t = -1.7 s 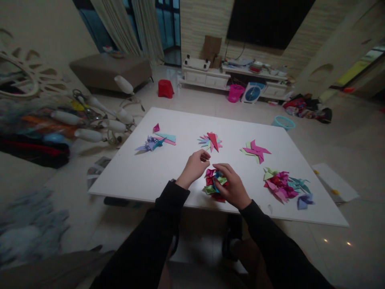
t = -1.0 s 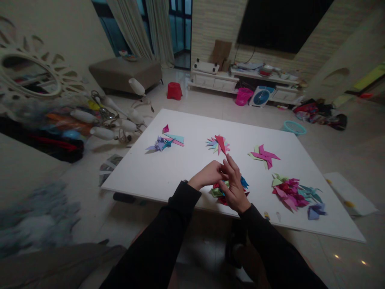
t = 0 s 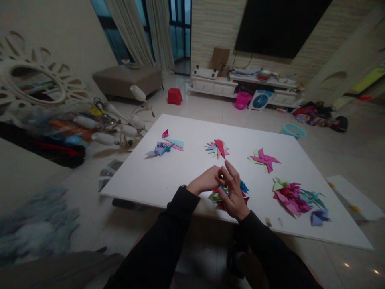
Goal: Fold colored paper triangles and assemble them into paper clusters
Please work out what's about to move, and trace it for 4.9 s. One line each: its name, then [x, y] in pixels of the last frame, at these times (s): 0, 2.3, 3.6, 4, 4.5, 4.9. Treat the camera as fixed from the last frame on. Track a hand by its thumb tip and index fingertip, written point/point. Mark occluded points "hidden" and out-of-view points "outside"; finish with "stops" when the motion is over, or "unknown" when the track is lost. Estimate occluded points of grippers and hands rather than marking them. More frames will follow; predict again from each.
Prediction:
teal paper crane: [168, 149] [168, 149] [230, 162] [233, 166] [228, 169] [228, 169]
left hand: [225, 184]/[228, 187] [181, 158]/[176, 156] [235, 164]/[238, 159] [232, 171]/[235, 166] [236, 171]/[236, 172] [237, 171]/[239, 171]
right hand: [218, 188]/[221, 168] [229, 178]/[227, 164] [252, 172]/[250, 164] [253, 174]/[249, 172] [248, 174]/[244, 173] [248, 175]/[245, 176]

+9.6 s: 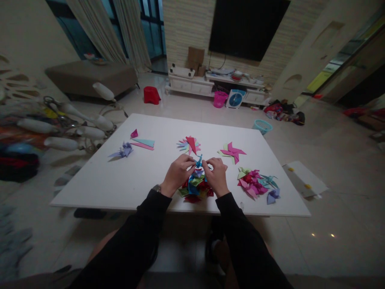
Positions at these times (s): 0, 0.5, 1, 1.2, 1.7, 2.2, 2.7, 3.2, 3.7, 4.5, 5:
left hand: [195, 166]/[198, 165] [192, 168]/[198, 163] [190, 159]/[191, 156] [196, 162]/[195, 158] [197, 166]/[194, 155] [197, 166]/[198, 158] [196, 166]/[197, 162] [195, 165]/[197, 160] [195, 165]/[196, 160] [193, 163]/[193, 165] [193, 166]/[194, 167]
right hand: [203, 161]/[203, 168] [205, 162]/[204, 166] [205, 160]/[204, 164] [203, 161]/[202, 163] [203, 162]/[201, 163] [204, 161]/[201, 163] [202, 163]/[201, 164] [202, 163]/[200, 163] [203, 162]/[201, 163] [201, 163]/[200, 164] [193, 166]/[195, 163]

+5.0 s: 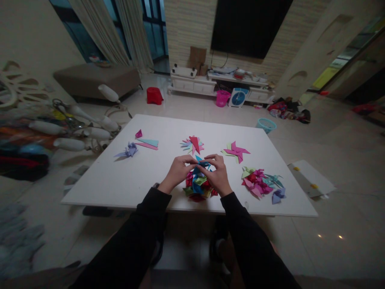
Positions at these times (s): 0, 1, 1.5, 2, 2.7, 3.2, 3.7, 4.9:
teal paper crane: [201, 162] [226, 158] [281, 182] [277, 184] stops
lavender paper crane: [126, 153] [126, 153] [126, 153] [126, 153] [126, 153] [125, 155] hidden [201, 161]
left hand: [198, 165]/[199, 166] [198, 163]/[198, 159] [192, 162]/[193, 160] [192, 160]/[194, 156] [169, 159]/[173, 160] [145, 149]/[147, 151] [135, 147]/[140, 149] [201, 162]/[198, 162]
right hand: [198, 166]/[200, 162] [232, 160]/[231, 160] [289, 180]/[290, 184] [292, 184]/[292, 190] [189, 152]/[192, 151] [115, 159]/[114, 155] unknown

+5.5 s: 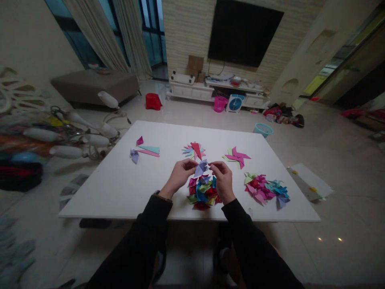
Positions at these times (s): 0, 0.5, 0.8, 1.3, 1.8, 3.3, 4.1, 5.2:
lavender paper crane: [202, 168] [203, 173] [204, 173] [206, 168] [204, 165] [203, 168] [226, 174] [280, 190]
left hand: [202, 170]/[199, 167] [205, 173]/[201, 170] [206, 173]/[201, 171] [203, 171]/[199, 168] [203, 169]/[200, 167] [202, 169]/[199, 166] [195, 167]/[192, 163] [203, 167]/[199, 165]
right hand: [211, 165]/[211, 165] [207, 169]/[208, 170] [209, 170]/[209, 171] [214, 166]/[212, 167] [204, 169]/[204, 173] [205, 170]/[206, 172] [230, 174]/[230, 175] [286, 186]/[286, 187]

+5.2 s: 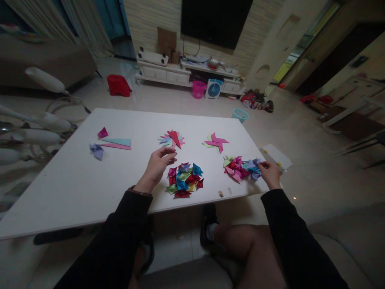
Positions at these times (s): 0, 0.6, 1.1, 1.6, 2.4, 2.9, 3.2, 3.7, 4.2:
lavender paper crane: [253, 168] [251, 176] stops
lavender paper crane: [97, 151] [97, 151] [97, 151] [97, 151] [97, 151] [137, 151] [167, 151] [186, 161] [188, 165]
left hand: [178, 155]/[174, 152] [181, 156]/[178, 154] [177, 157]/[177, 156] [164, 168]/[168, 163] [105, 159]/[101, 160] unknown
right hand: [257, 164]/[258, 164] [256, 177]/[255, 175] [200, 164]/[202, 150] [145, 179]/[141, 163] [170, 178]/[166, 158] [174, 170]/[172, 160] [183, 163]/[179, 165] [190, 158]/[190, 159] [191, 161]/[192, 161]

